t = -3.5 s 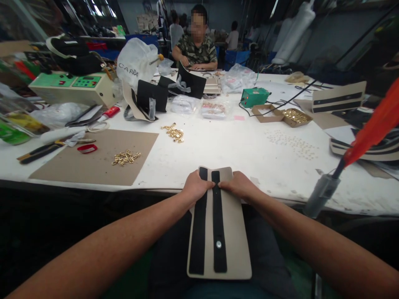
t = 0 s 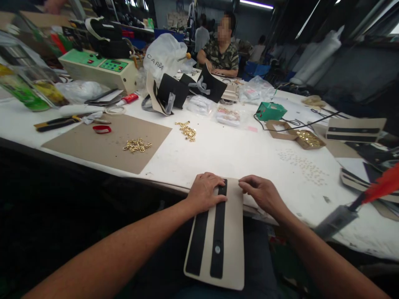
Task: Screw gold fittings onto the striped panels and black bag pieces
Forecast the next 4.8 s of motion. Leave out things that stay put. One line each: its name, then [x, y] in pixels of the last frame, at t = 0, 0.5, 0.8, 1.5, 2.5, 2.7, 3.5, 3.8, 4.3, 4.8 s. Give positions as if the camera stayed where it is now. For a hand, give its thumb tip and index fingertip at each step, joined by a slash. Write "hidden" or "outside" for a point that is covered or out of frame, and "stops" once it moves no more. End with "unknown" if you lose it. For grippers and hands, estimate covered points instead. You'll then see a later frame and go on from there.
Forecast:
black and beige striped panel with wrapped handle: [216, 234] [216, 234] [215, 233] [218, 229] [216, 234] [216, 233] [213, 217] [217, 217] [219, 233] [222, 230]
gray electric screwdriver: [335, 223] [335, 223] [335, 223] [335, 223] [258, 161] [257, 161] [239, 171] [251, 169] [287, 194] [308, 218]
left hand: [226, 199]/[225, 186] [227, 199]/[225, 185] [226, 199]/[226, 184] [227, 197]/[227, 187] [228, 199]/[226, 187] [227, 198]/[227, 187] [229, 207]/[224, 193] [228, 207]/[224, 194] [227, 199]/[227, 187] [226, 197]/[226, 182]
right hand: [241, 182]/[240, 185] [225, 188]/[224, 190] [225, 187]/[226, 190] [320, 231]/[347, 233] [231, 165]/[235, 171] [230, 165]/[235, 171] [216, 177]/[224, 180] [222, 171]/[230, 184] [268, 189]/[270, 185] [297, 244]/[300, 235]

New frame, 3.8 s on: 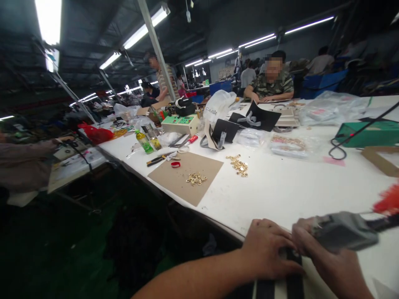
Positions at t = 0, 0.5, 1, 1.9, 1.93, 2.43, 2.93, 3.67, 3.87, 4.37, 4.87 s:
black and beige striped panel with wrapped handle: [287, 284] outside outside outside outside outside outside outside outside outside outside
gray electric screwdriver: [340, 233] outside outside stops
left hand: [305, 275]/[296, 250] [301, 260]/[299, 241] [298, 255]/[296, 234] [308, 265]/[303, 251] [310, 268]/[306, 254] [317, 284]/[324, 275] [322, 280]/[329, 274] outside outside/[334, 293] outside/[325, 266] outside
right hand: [288, 221]/[303, 242] [395, 278]/outside outside outside outside [342, 290]/[342, 293] [344, 287]/[332, 280] outside/[315, 286] outside/[310, 290] [367, 283]/[373, 254] [396, 284]/[385, 266]

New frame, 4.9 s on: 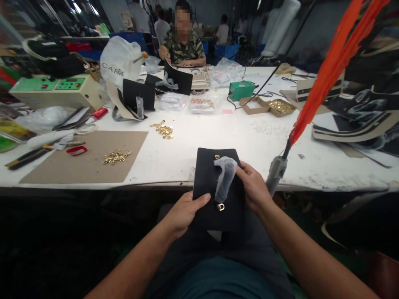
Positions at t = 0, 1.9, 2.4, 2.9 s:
black and beige striped panel with wrapped handle: [218, 191] [225, 203] outside hidden
right hand: [235, 165]/[236, 161] [242, 198]/[240, 183] outside [312, 176]/[309, 186]

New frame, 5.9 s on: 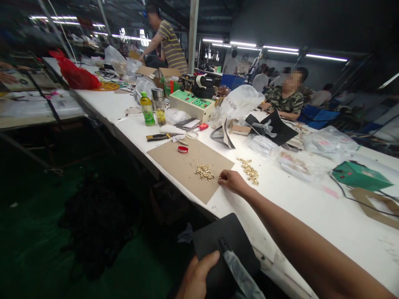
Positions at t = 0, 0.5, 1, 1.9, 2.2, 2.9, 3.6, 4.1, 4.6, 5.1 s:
black and beige striped panel with wrapped handle: [228, 262] [230, 274] outside outside outside outside outside outside outside outside
left hand: [216, 251]/[218, 248] [228, 267]/[227, 253] outside outside outside outside outside outside outside/[315, 281] [303, 264]/[301, 251]
right hand: [221, 182]/[220, 181] [254, 201]/[253, 205] outside outside outside outside unknown

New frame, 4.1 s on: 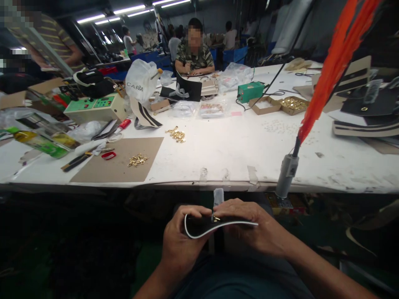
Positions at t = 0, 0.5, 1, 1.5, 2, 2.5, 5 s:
black and beige striped panel with wrapped handle: [218, 228] [214, 207] [215, 202] [218, 215] [216, 207] [212, 193] [217, 187]
left hand: [212, 223]/[200, 219] [206, 183]/[201, 179] [208, 174]/[207, 168] [212, 184]/[212, 175] [213, 185]/[211, 175] [211, 184]/[209, 174] [218, 191]/[213, 180]
right hand: [226, 230]/[212, 222] [213, 182]/[215, 188] [215, 173]/[217, 176] [214, 175]/[214, 177] [210, 154]/[212, 150] [188, 136]/[191, 135] [241, 149]/[243, 150]

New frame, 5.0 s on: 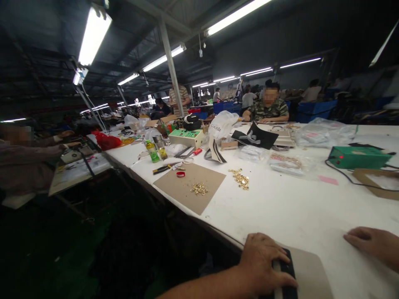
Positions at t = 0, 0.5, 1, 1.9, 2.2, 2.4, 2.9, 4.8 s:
black and beige striped panel with wrapped handle: [299, 282] outside outside outside outside outside outside outside
gray electric screwdriver: outside outside outside outside outside outside [372, 239] [312, 227]
left hand: [300, 290]/[291, 262] [297, 275]/[293, 255] [297, 273]/[292, 253] [298, 273]/[294, 253] [298, 272]/[294, 255] [298, 272]/[294, 254] [298, 273]/[294, 254] [302, 283]/[294, 260]
right hand: [344, 235]/[348, 239] [335, 231]/[333, 232] [293, 255]/[291, 259] [349, 286]/[352, 287] unknown

